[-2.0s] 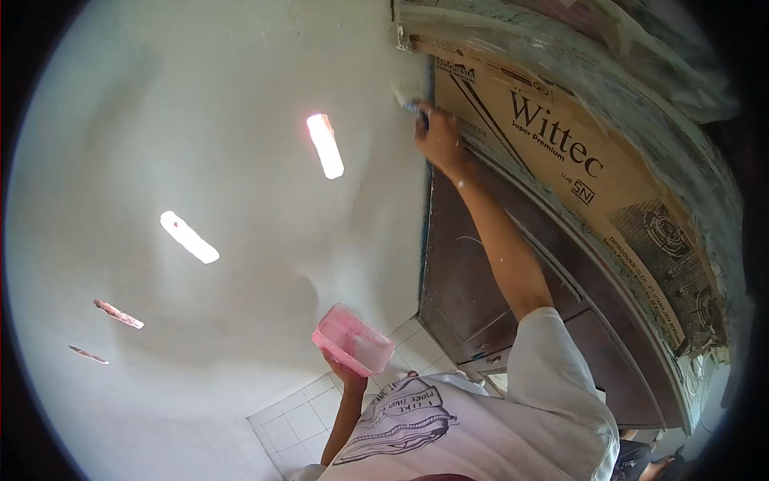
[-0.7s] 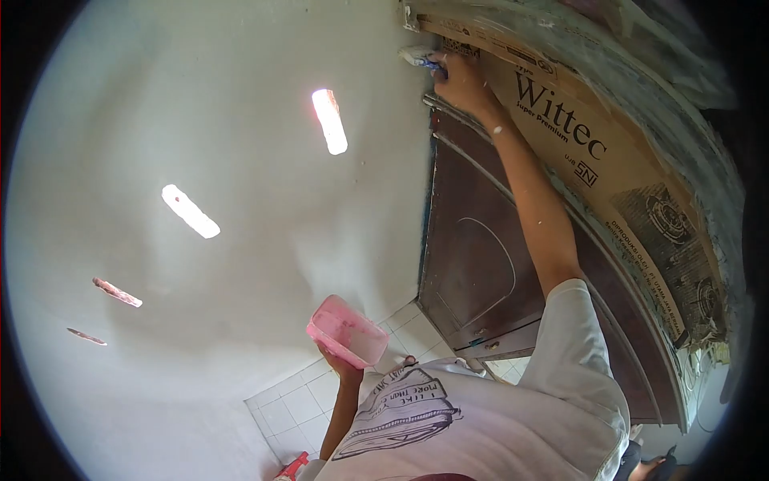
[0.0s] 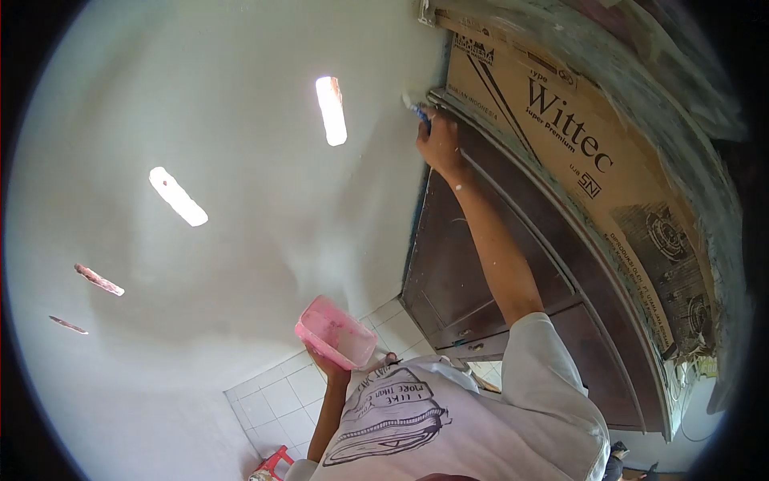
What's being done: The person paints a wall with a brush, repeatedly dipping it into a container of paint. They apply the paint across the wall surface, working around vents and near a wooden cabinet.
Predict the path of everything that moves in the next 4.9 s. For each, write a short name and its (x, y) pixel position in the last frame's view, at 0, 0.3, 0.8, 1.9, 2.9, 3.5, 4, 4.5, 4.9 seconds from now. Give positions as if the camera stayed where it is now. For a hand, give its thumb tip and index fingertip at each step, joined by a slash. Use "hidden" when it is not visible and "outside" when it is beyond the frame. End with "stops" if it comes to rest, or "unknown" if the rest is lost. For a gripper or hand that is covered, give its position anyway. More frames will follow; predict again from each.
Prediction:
blue-handled paintbrush: (418, 111) (429, 93) (420, 136) (418, 137) (405, 162) (409, 166) (399, 205) (395, 120) (392, 60)
right hand: (423, 120)/(421, 105) (432, 111)/(432, 101) (422, 149)/(422, 139) (417, 148)/(426, 138) (412, 174)/(409, 161) (420, 172)/(410, 160) (404, 205)/(403, 191) (402, 135)/(401, 119) (403, 70)/(399, 54)

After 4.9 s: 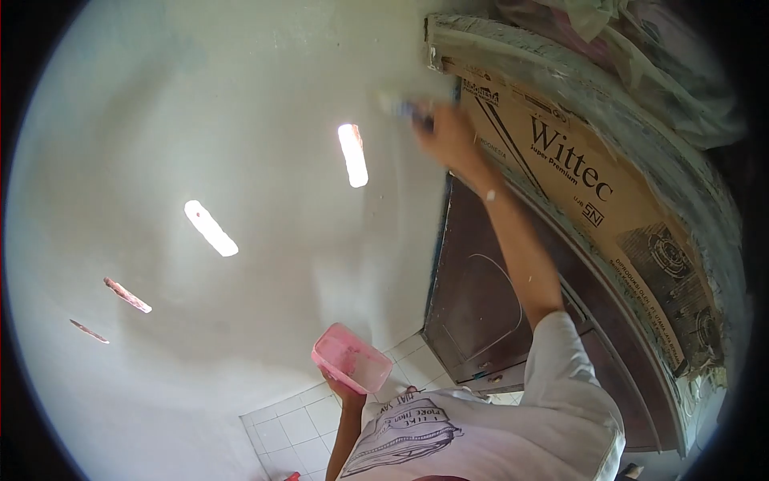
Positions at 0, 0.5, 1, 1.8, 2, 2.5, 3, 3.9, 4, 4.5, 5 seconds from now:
blue-handled paintbrush: (405, 108) (415, 193) (373, 38) (342, 4) (378, 128) (356, 9) outside (295, 74) (315, 158) (315, 197) (315, 228)
pink plastic paint container: (352, 358) (357, 358) (358, 354) (341, 354) (339, 361) (331, 364) (324, 379) (316, 389) (317, 389) (311, 387) (305, 395)
left hand: (319, 365)/(331, 345) (324, 363)/(338, 341) (327, 358)/(342, 338) (309, 357)/(326, 340) (308, 364)/(326, 347) (298, 369)/(313, 351) (291, 385)/(308, 366) (283, 394)/(300, 375) (283, 394)/(301, 375) (279, 393)/(297, 375) (272, 402)/(288, 383)
right hand: (415, 118)/(411, 102) (428, 194)/(423, 179) (390, 50)/(386, 38) (354, 11)/outside (389, 111)/(389, 92) (363, 16)/(369, 3) outside (307, 82)/(305, 72) (326, 164)/(324, 150) outside (322, 236)/(323, 221)

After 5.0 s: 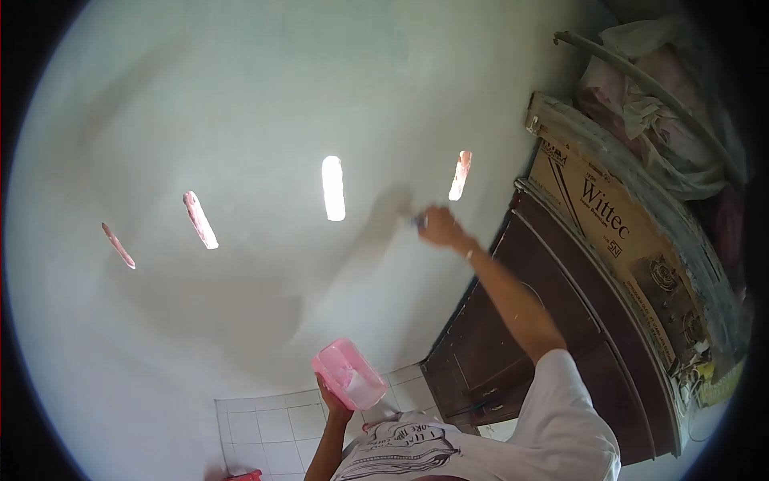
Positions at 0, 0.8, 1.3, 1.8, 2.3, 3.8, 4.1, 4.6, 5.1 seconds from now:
blue-handled paintbrush: (416, 221) (396, 304) (416, 276) (444, 219) (438, 255) (417, 345) (398, 365) (394, 372) (393, 366)
pink plastic paint container: (350, 374) (333, 383) (347, 370) (360, 357) (373, 355) (374, 346) (374, 354) (367, 360) (354, 364)
left hand: (315, 374)/(333, 360) (300, 385)/(315, 368) unknown
right hand: (422, 228)/(423, 218) (399, 311)/(401, 311) (417, 282)/(418, 286) (444, 230)/(439, 246) (439, 257)/(438, 271) (438, 351)/(427, 335) (415, 366)/(407, 359) (411, 376)/(406, 367) (411, 372)/(407, 370)

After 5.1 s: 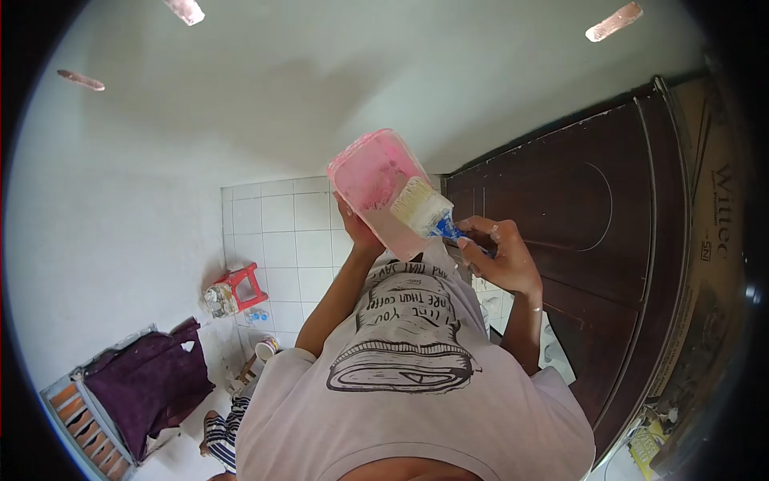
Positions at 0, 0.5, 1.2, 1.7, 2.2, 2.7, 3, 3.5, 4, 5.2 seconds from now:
blue-handled paintbrush: (440, 221) (526, 154) (550, 93) (527, 113) (534, 117) (544, 109) (608, 85) (573, 99) (540, 119) (543, 102)
pink plastic paint container: (382, 190) (372, 165) (408, 177) (409, 195) (409, 191) (419, 181) (426, 182) (434, 173) hidden (428, 177)
left hand: (333, 193)/(365, 165) (324, 161)/(351, 135) (363, 174)/(383, 148) (367, 200)/(387, 170) (367, 197)/(386, 169) (379, 182)/(400, 157) (387, 176)/(410, 156) (396, 167)/(418, 145) unknown
right hand: (461, 243)/(457, 235) (528, 166)/(520, 170) (551, 101)/(543, 111) (528, 114)/(522, 123) (536, 117)/(530, 127) (546, 113)/(538, 120) (606, 95)/(595, 103) (572, 104)/(567, 116) (546, 115)/(541, 129) (545, 103)/(539, 123)

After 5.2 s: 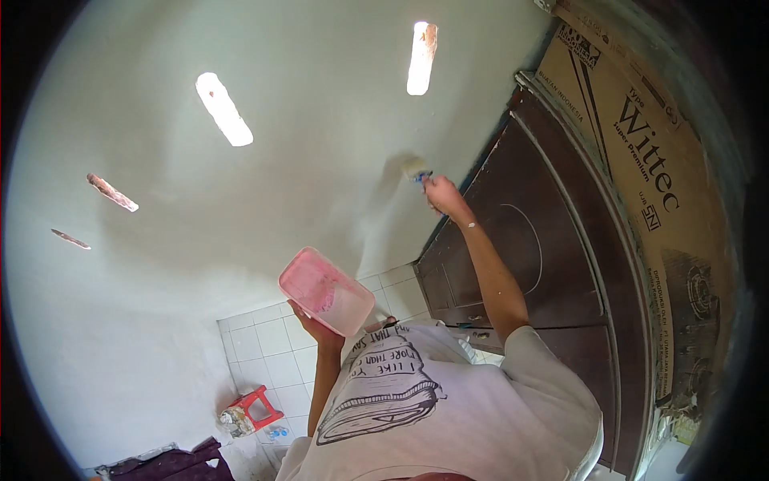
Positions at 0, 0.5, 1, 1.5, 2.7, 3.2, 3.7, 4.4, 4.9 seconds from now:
blue-handled paintbrush: (421, 176) (410, 175) (409, 151) (410, 118) (359, 96) (362, 168) (373, 193) (372, 200) (364, 154)
pink plastic paint container: (327, 292) (332, 294) (337, 295) (336, 296) (309, 292) (295, 300) (276, 304) stops
right hand: (422, 176)/(426, 197) (411, 171)/(412, 189) (411, 158)/(412, 171) (416, 128)/(415, 148) (360, 112)/(361, 137) (362, 167)/(366, 192) (372, 199)/(376, 204) (376, 190)/(379, 207) (360, 167)/(364, 179)

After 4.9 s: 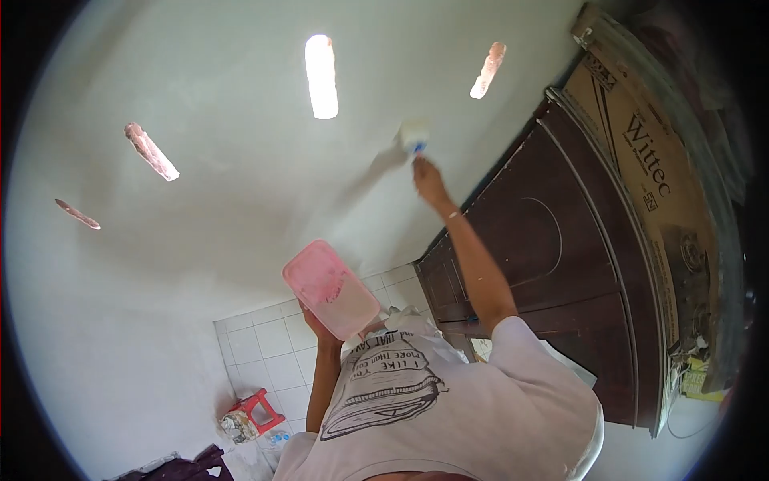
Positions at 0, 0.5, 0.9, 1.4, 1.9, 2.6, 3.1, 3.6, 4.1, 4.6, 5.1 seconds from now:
blue-handled paintbrush: (417, 146) (443, 80) (397, 185) (399, 192) (390, 188) (362, 302) (370, 304) (391, 302) (400, 223) (420, 153) (432, 137)
pink plastic paint container: (332, 290) (331, 296) (325, 291) (322, 282) (305, 278) (330, 282) (326, 286) (326, 293) (315, 291) (328, 281) (358, 274)
left hand: (298, 294)/(322, 272) (296, 297)/(324, 275) (292, 296)/(321, 272) (287, 287)/(316, 262) (293, 273)/(317, 248) (291, 304)/(308, 273) (293, 312)/(309, 282) (298, 311)/(312, 282) (290, 311)/(295, 283) (304, 300)/(307, 277) (331, 287)/(334, 265)
right hand: (415, 157)/(413, 168) (446, 93)/(437, 124) (399, 184)/(400, 205) (400, 187)/(397, 201) (400, 201)/(405, 221) (381, 310)/(380, 297) (391, 309)/(385, 299) (407, 309)/(406, 318) (407, 229)/(400, 239) (424, 164)/(414, 178) (436, 147)/(430, 161)

